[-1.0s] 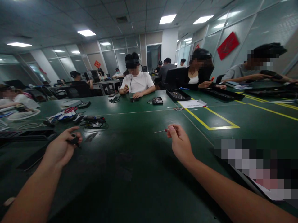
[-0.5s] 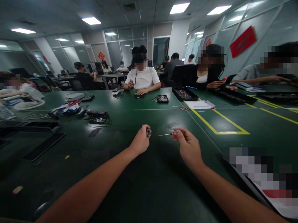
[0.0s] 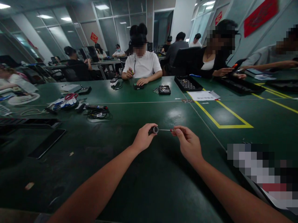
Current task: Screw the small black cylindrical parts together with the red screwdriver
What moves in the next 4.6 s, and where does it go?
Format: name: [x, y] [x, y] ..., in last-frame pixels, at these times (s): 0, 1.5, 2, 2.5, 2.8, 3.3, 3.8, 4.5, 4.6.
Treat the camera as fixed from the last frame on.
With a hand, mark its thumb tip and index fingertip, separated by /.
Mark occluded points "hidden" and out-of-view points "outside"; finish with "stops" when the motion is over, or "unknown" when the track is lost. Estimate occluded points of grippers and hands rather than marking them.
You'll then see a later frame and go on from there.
small red screwdriver: [170, 130] [170, 138] [168, 137] [172, 133] [172, 134] [174, 134] stops
black watch-like part with silver rim: [154, 130] [154, 137] [152, 135] [152, 136] [153, 137] [153, 137] [145, 128] [155, 129] [153, 130]
small round metal insert: hidden hidden hidden hidden hidden [158, 139] [157, 131] hidden hidden
left hand: [156, 134]/[158, 126] [155, 142]/[159, 133] [153, 140]/[156, 131] [152, 139]/[156, 131] [153, 140]/[157, 132] [154, 141]/[157, 133] [147, 129]/[148, 124] [157, 133]/[156, 132] [156, 133]/[154, 132]
right hand: [177, 129]/[174, 128] [176, 132]/[171, 131] [173, 134]/[171, 130] [179, 126]/[177, 130] [177, 129]/[174, 132] [180, 130]/[176, 133] stops

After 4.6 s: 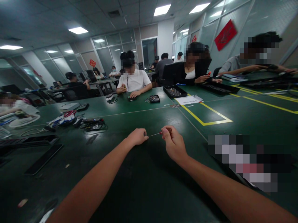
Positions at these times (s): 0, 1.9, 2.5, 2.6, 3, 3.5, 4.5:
small red screwdriver: [160, 133] [157, 136] [157, 136] stops
black watch-like part with silver rim: [145, 134] [40, 172] [42, 172] [40, 172] [40, 173] [43, 171] [59, 163]
left hand: [148, 137]/[146, 137] [44, 168]/[43, 162] [46, 168]/[46, 161] [45, 168]/[44, 161] [45, 169]/[44, 162] [46, 169]/[46, 160] [64, 160]/[63, 151]
right hand: [164, 129]/[161, 132] [160, 131]/[158, 134] [159, 131]/[157, 135] stops

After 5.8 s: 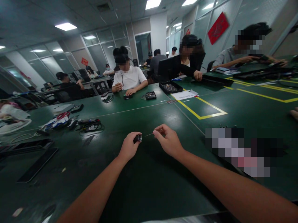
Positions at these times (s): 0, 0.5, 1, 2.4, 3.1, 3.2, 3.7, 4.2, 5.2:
right hand: [154, 131]/[155, 132] [154, 131]/[153, 129] [152, 132]/[153, 132] [152, 134]/[150, 135] [155, 131]/[151, 130] [154, 134]/[150, 130] [157, 130]/[156, 128] [161, 123]/[160, 128] [153, 134]/[151, 135]

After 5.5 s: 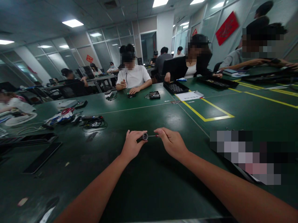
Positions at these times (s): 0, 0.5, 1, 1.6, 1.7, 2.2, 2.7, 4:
small red screwdriver: [157, 136] [157, 135] [162, 130] [159, 130] [159, 130] [157, 132] [157, 135] [159, 131]
right hand: [158, 131]/[154, 133] [160, 130]/[157, 130] [166, 123]/[164, 128] [162, 125]/[161, 128] [162, 126]/[160, 128] [159, 128]/[160, 133] [157, 130]/[159, 136] [164, 124]/[162, 129]

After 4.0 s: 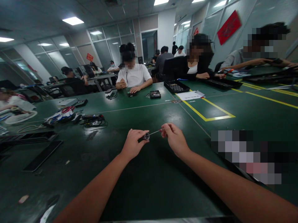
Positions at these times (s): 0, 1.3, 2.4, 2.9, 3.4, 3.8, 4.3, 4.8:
small red screwdriver: [160, 130] [161, 130] [158, 131] [162, 128] [162, 124] stops
black watch-like part with silver rim: [146, 137] [145, 136] [144, 135] [143, 133] [140, 133] [151, 137] [143, 133] [94, 133]
left hand: [146, 140]/[149, 131] [146, 139]/[148, 131] [146, 140]/[147, 131] [145, 137]/[144, 129] [147, 134]/[145, 133] [154, 141]/[154, 136] [149, 135]/[147, 134] [91, 129]/[94, 128]
right hand: [165, 124]/[163, 129] [166, 124]/[163, 128] [161, 128]/[161, 130] [165, 124]/[164, 127] [164, 126]/[163, 122] [163, 126]/[162, 123] stops

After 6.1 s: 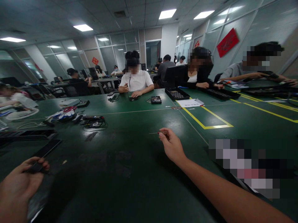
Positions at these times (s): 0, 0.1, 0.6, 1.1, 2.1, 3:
black watch-like part with silver rim: [36, 168] [35, 169] [36, 168] [38, 167] [132, 131] [143, 135]
left hand: [38, 165]/[37, 160] [37, 165]/[36, 161] [41, 163]/[40, 158] [42, 163]/[41, 157] [132, 138]/[135, 128] [143, 138]/[145, 131]

